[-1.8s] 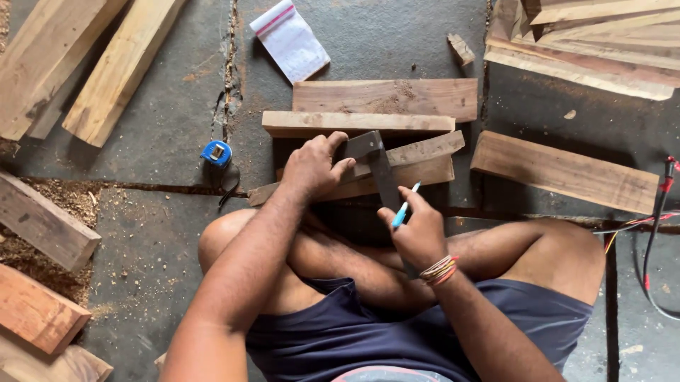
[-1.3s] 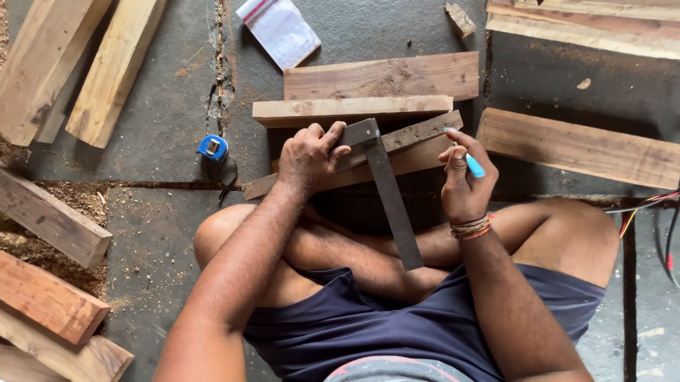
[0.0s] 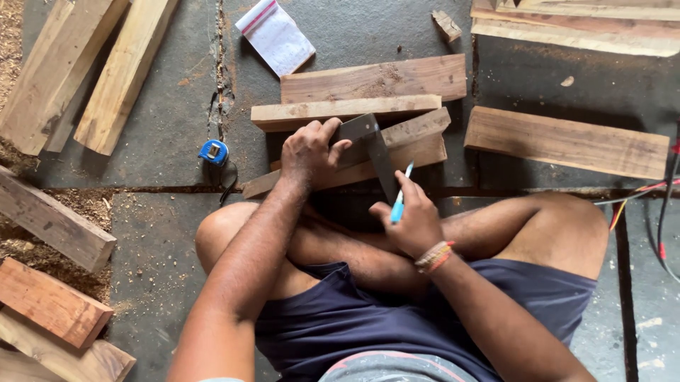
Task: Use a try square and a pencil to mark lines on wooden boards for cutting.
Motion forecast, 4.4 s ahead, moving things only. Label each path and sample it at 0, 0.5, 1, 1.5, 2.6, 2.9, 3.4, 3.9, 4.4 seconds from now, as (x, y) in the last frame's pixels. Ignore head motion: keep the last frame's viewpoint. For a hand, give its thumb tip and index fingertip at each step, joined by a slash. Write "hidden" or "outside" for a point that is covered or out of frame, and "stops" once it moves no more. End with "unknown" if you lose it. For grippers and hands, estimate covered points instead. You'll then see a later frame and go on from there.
metal try square: (379, 156) (534, 92) (632, 106) (555, 98) (384, 161) (380, 165) stops
light blue pen: (402, 194) (526, 166) (593, 173) (542, 169) (402, 198) (461, 172) (463, 149) (421, 140) (407, 147)
dark brown wooden board: (351, 154) (348, 162) (224, 83) (332, 168) (328, 157) (328, 154) (327, 154) stops
left hand: (348, 145)/(335, 122) (367, 171)/(352, 146) (289, 124)/(248, 109) (310, 150)/(312, 158) (353, 146)/(339, 119) (352, 142)/(334, 120) stops
right hand: (379, 204)/(399, 171) (484, 162)/(512, 139) (546, 159)/(575, 148) (501, 160)/(532, 140) (382, 200)/(398, 180) (454, 158)/(446, 150) (461, 137)/(453, 126) (412, 133)/(411, 118) (396, 139)/(396, 128)

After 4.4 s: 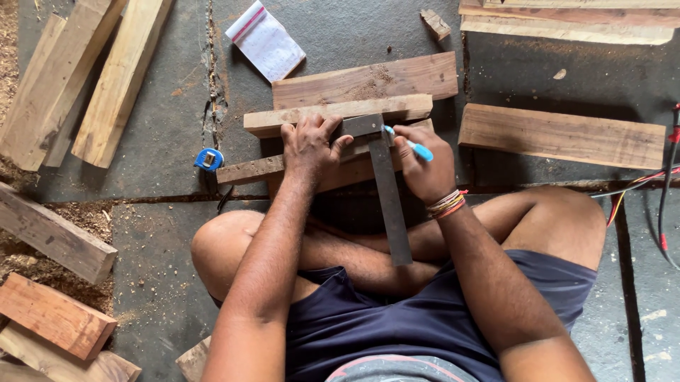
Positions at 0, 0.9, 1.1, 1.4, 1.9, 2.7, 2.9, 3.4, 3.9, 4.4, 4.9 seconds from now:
metal try square: (382, 164) (382, 160) (398, 149) (503, 131) (473, 143) (488, 143) (493, 142) (505, 142) stops
light blue pen: (410, 144) (397, 195) (415, 190) (502, 168) (474, 168) (496, 150) (496, 150) (585, 97) (604, 102) (596, 100) (591, 100)
dark brown wooden board: (324, 153) (324, 155) (324, 159) (324, 159) (334, 147) (417, 108) (499, 109) (589, 78) (597, 71) stops
left hand: (352, 139)/(338, 120) (353, 140)/(339, 119) (327, 131)/(309, 101) (274, 141)/(269, 123) (284, 168)/(284, 145) (341, 151)/(336, 126) (432, 132)/(427, 118) (521, 103)/(560, 51) outside outside (486, 49)/(534, 15)
right hand: (399, 136)/(398, 125) (373, 202)/(393, 173) (396, 198)/(407, 169) (474, 175)/(496, 158) (452, 172)/(472, 172) (437, 160)/(493, 125) (489, 149)/(507, 123) (578, 92)/(575, 92) (600, 87)/(598, 81) (590, 85)/(585, 77) (589, 89)/(582, 83)

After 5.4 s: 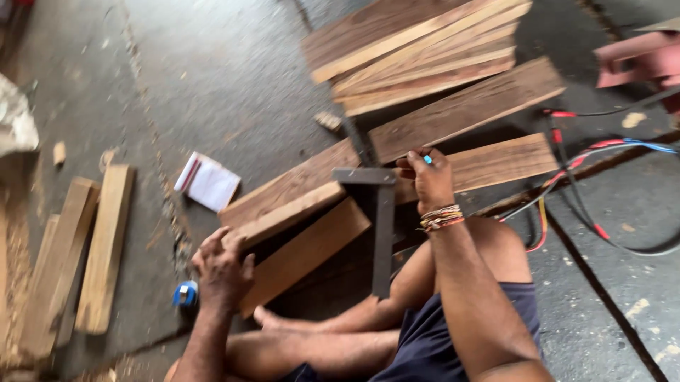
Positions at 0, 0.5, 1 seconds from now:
light blue pen: (427, 160) (463, 167) (467, 169)
dark brown wooden board: (465, 110) (465, 110) (438, 125)
left hand: (254, 260)/(243, 236) (356, 181)/(351, 159) (410, 157)/(416, 108)
right hand: (412, 153)/(411, 150) (444, 159)/(447, 149) (456, 155)/(462, 149)

